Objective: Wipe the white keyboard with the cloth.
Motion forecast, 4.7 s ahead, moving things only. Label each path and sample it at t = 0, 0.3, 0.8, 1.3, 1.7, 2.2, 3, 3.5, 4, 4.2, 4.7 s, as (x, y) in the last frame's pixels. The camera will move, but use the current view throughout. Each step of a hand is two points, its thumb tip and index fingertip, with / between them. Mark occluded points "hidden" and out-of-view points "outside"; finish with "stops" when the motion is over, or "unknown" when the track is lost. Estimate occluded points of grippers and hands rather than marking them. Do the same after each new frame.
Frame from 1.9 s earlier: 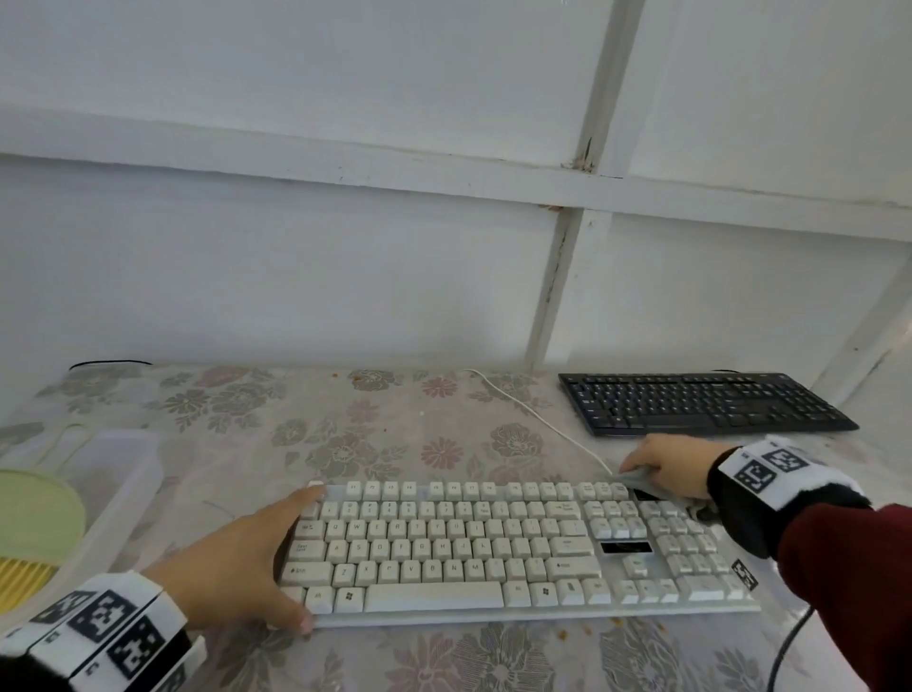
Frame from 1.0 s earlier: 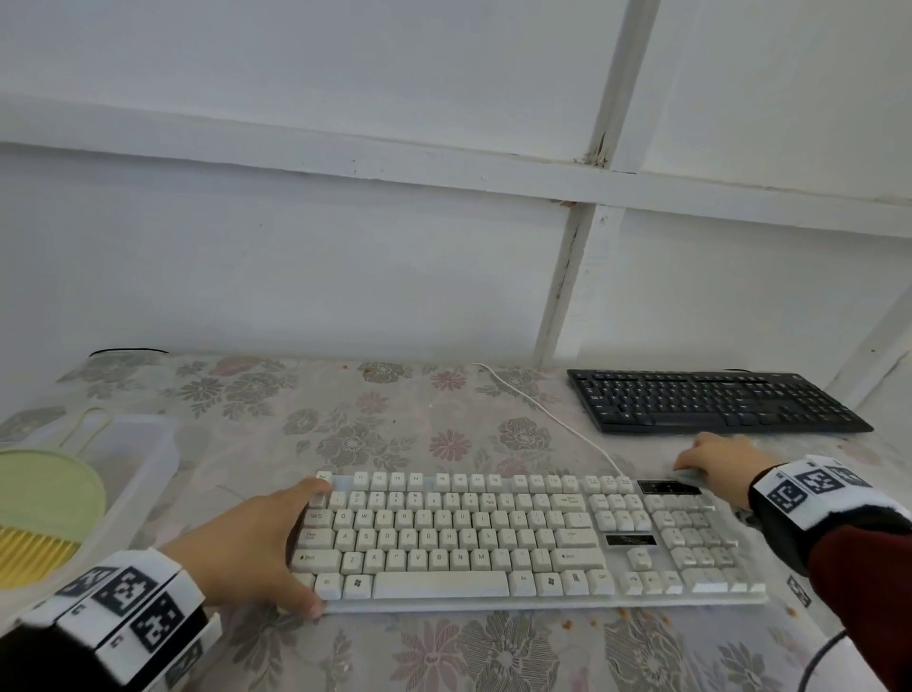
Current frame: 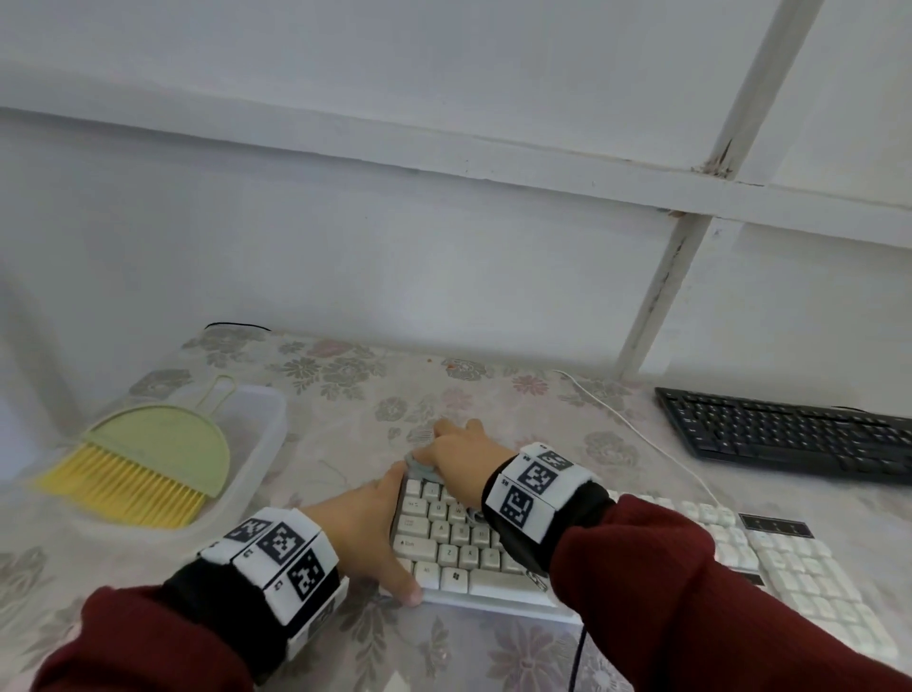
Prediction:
small grey cloth: (422, 468) (438, 479) (464, 459) (468, 482) (540, 474) (528, 485) (573, 498) (603, 505) (614, 477) (626, 505) (609, 458)
left hand: (426, 596)/(434, 467) (426, 602)/(430, 466) (424, 598)/(438, 470) (426, 595)/(430, 452) (427, 596)/(431, 452) (428, 597)/(428, 451) (429, 597)/(425, 450) (432, 598)/(428, 452) (431, 601)/(424, 452) (429, 603)/(422, 453) (434, 607)/(416, 446)
right hand: (454, 463)/(443, 488) (452, 462)/(430, 468) (468, 448)/(458, 441) (469, 473)/(475, 482) (540, 459)/(533, 468) (546, 471)/(531, 487) (558, 478)/(560, 475) (594, 492)/(587, 493) (613, 468)/(605, 471) (622, 499)/(624, 520) (586, 443)/(589, 453)

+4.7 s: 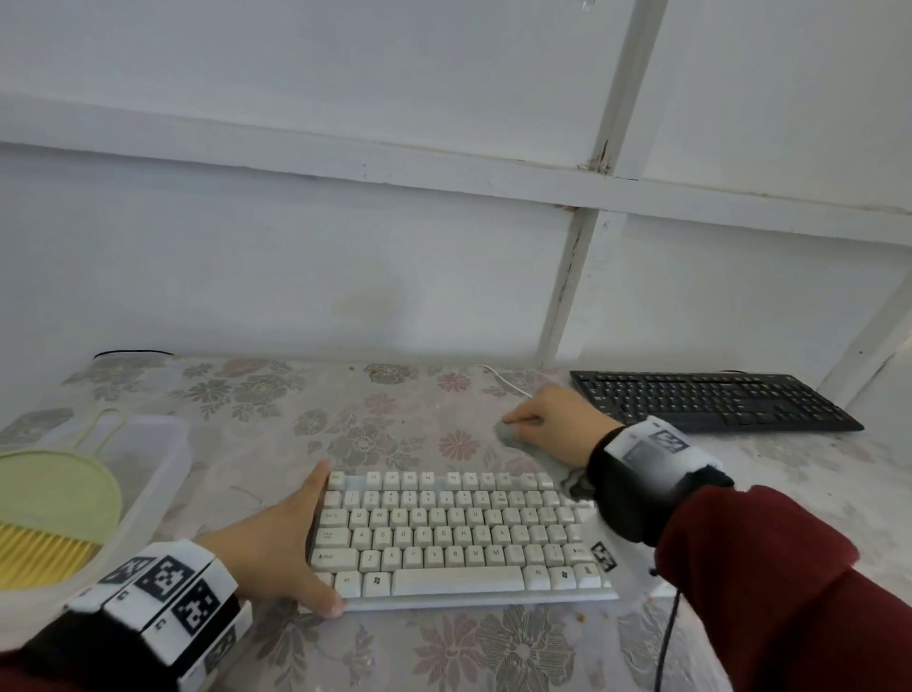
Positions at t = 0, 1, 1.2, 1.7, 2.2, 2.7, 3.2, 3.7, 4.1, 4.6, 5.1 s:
small grey cloth: (519, 442) (399, 465) (380, 475) (439, 468) (447, 478) (484, 474) (519, 483) (531, 467) (553, 479) (602, 445) (631, 475)
right hand: (496, 431)/(502, 440) (397, 451)/(403, 456) (376, 464)/(375, 473) (443, 457)/(434, 465) (456, 457)/(453, 465) (489, 464)/(507, 484) (518, 465)/(514, 472) (525, 454)/(527, 456) (550, 466)/(539, 461) (599, 429)/(584, 424) (635, 460)/(614, 461)

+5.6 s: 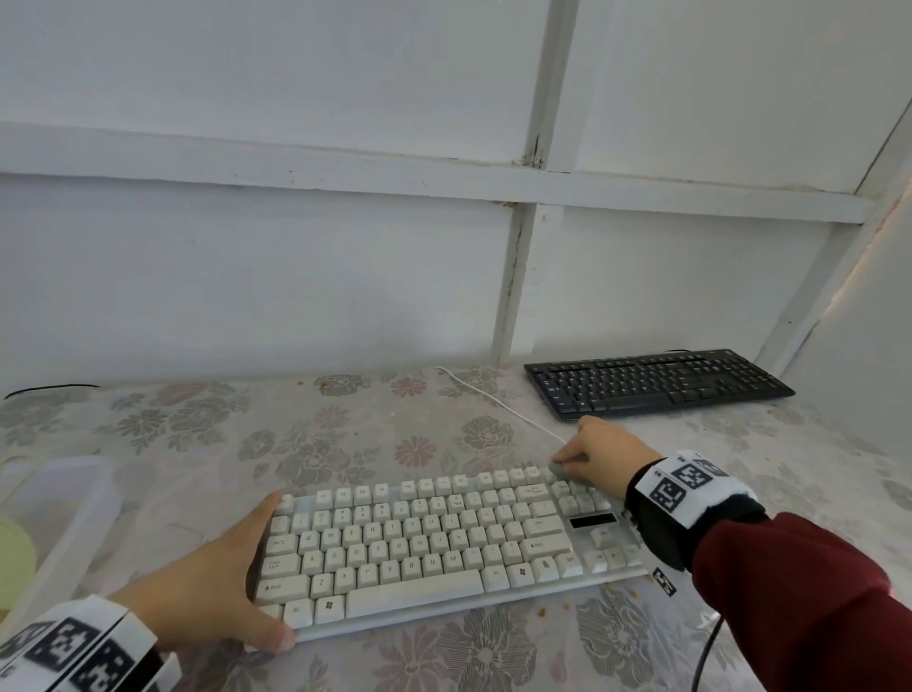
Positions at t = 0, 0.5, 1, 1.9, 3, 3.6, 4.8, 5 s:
small grey cloth: (563, 472) (602, 476) (618, 459) (618, 473) (310, 528) (333, 506) (433, 503) (453, 498)
right hand: (551, 460)/(545, 455) (590, 454)/(583, 452) (609, 445)/(600, 447) (612, 462)/(612, 464) (333, 513)/(330, 530) (328, 501)/(349, 525) (436, 491)/(445, 514) (464, 496)/(462, 518)

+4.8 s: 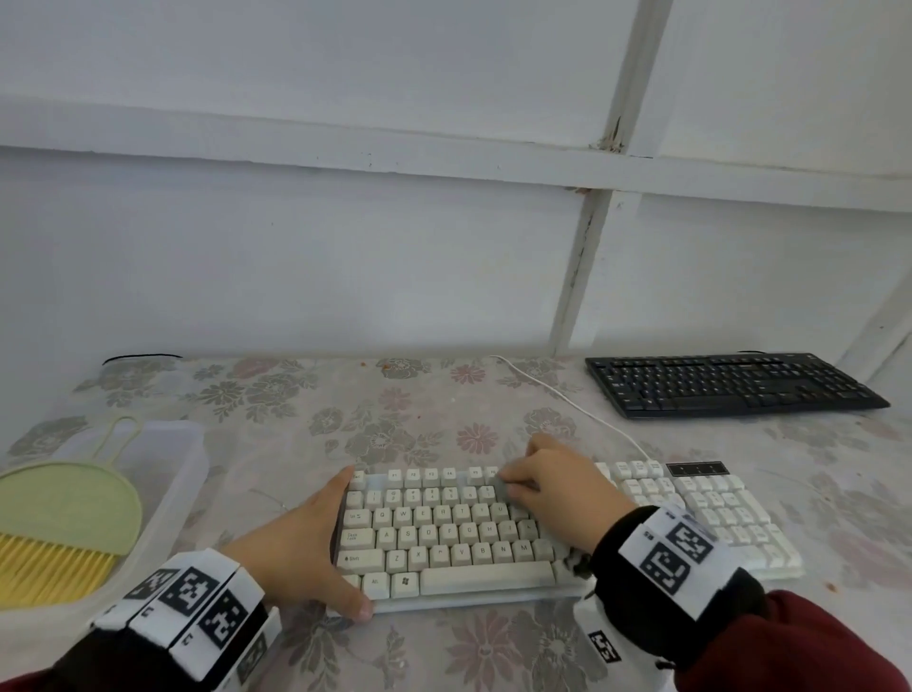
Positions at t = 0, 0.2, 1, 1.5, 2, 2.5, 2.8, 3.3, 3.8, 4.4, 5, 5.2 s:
small grey cloth: (504, 491) (523, 487) (521, 479) (565, 492) (642, 466) (658, 488) (680, 482) (670, 487) (692, 492) (699, 473) (723, 467) (586, 460)
right hand: (507, 479)/(516, 503) (534, 486)/(533, 509) (512, 472)/(533, 497) (571, 479)/(575, 501) (635, 449)/(638, 462) (650, 477)/(645, 474) (668, 464)/(662, 465) (673, 473)/(674, 484) (697, 478)/(681, 480) (694, 460)/(683, 457) (724, 459)/(726, 473) (571, 450)/(571, 463)

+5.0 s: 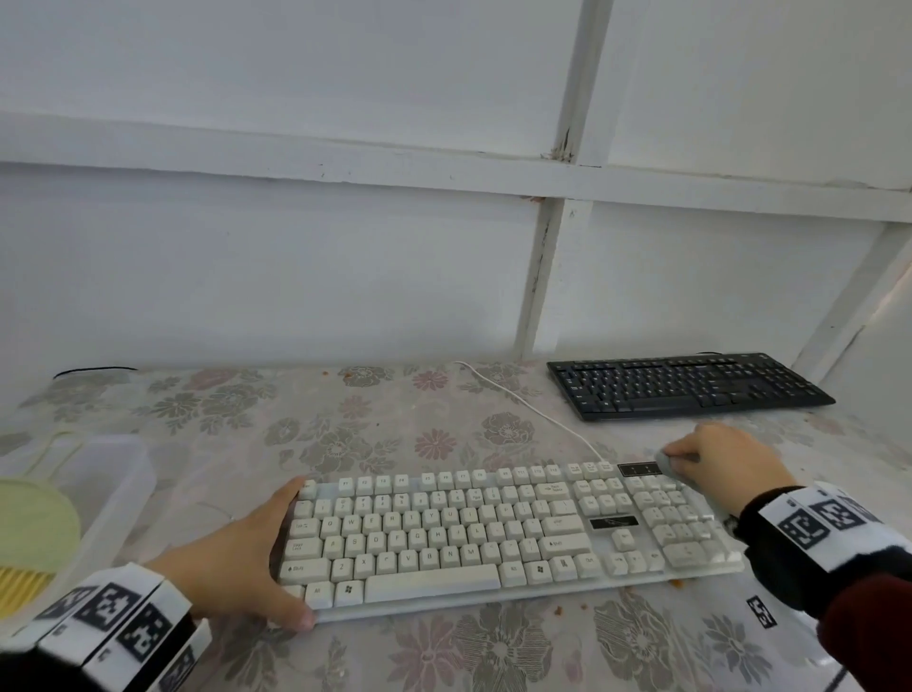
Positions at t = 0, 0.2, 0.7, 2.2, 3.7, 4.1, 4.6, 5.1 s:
small grey cloth: (667, 465) (529, 463) (302, 536) (414, 513) (516, 518) (575, 511) (612, 505) (590, 506)
left hand: (326, 625)/(314, 473) (325, 628)/(317, 472) (311, 637)/(326, 479) (307, 642)/(313, 474) (311, 643)/(308, 473) (310, 642)/(308, 472) (312, 630)/(310, 474) (313, 629)/(311, 474)
right hand: (667, 457)/(670, 471) (513, 453)/(515, 466) (306, 510)/(297, 516) (422, 499)/(424, 529) (521, 498)/(512, 512) (582, 492)/(578, 518) (613, 486)/(606, 499) (598, 491)/(594, 510)

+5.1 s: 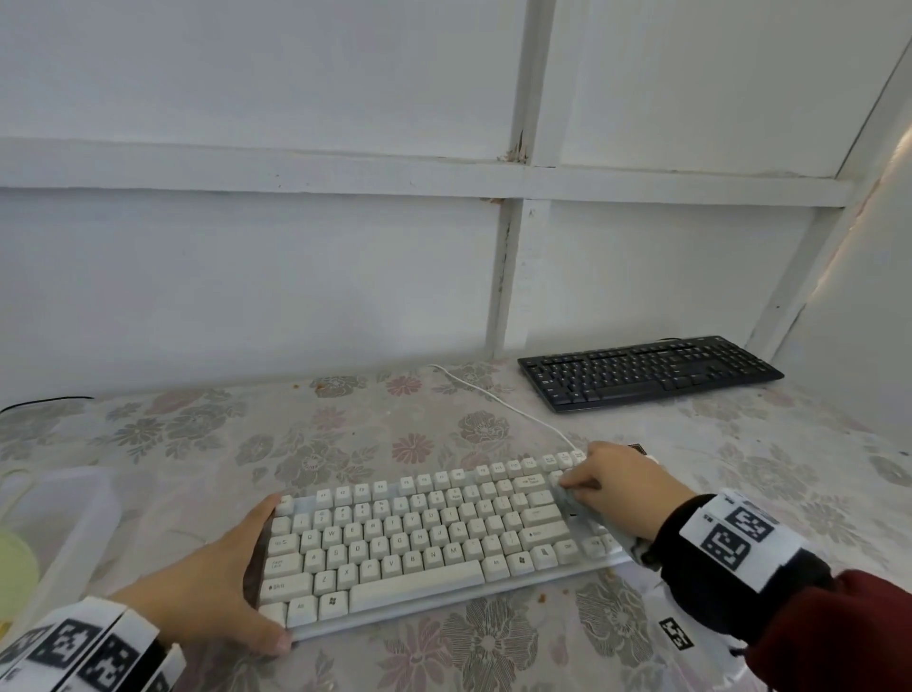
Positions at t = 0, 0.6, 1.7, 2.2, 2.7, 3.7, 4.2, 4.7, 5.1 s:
small grey cloth: (567, 494) (629, 490) (536, 472) (271, 574) (370, 555) (398, 556) (440, 542) (521, 520) (446, 543)
left hand: (300, 645)/(288, 489) (297, 656)/(288, 487) (298, 660)/(287, 489) (285, 653)/(302, 496) (284, 663)/(292, 485) (289, 657)/(289, 488) stops
right hand: (574, 478)/(571, 498) (630, 471)/(621, 480) (508, 462)/(500, 458) (280, 552)/(267, 550) (378, 530)/(374, 567) (391, 527)/(371, 527) (444, 514)/(427, 533) (497, 506)/(507, 533) (450, 516)/(445, 542)

